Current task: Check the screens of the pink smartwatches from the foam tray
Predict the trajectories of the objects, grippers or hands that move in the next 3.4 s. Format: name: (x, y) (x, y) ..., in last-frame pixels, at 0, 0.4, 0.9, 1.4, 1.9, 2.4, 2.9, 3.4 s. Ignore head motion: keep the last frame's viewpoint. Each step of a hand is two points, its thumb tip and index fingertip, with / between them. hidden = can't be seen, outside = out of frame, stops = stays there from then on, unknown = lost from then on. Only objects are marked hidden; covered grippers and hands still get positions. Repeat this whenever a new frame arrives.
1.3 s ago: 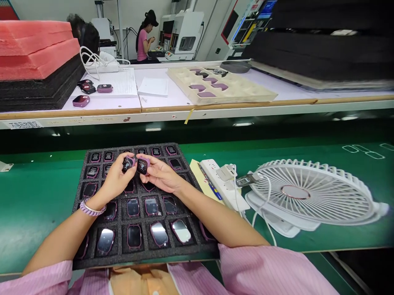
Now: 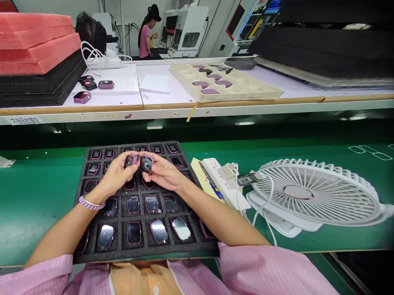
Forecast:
left hand: (142, 166)/(138, 155) (143, 166)/(139, 155) (142, 165)/(137, 155) (135, 163)/(131, 151) (136, 164)/(133, 151) (138, 166)/(135, 155) (136, 167)/(134, 155) (136, 161)/(136, 155)
right hand: (152, 168)/(140, 154) (151, 168)/(140, 155) (151, 167)/(140, 153) (146, 160)/(143, 151) (144, 167)/(142, 155) (144, 167)/(143, 156) (145, 169)/(142, 156) (146, 161)/(145, 157)

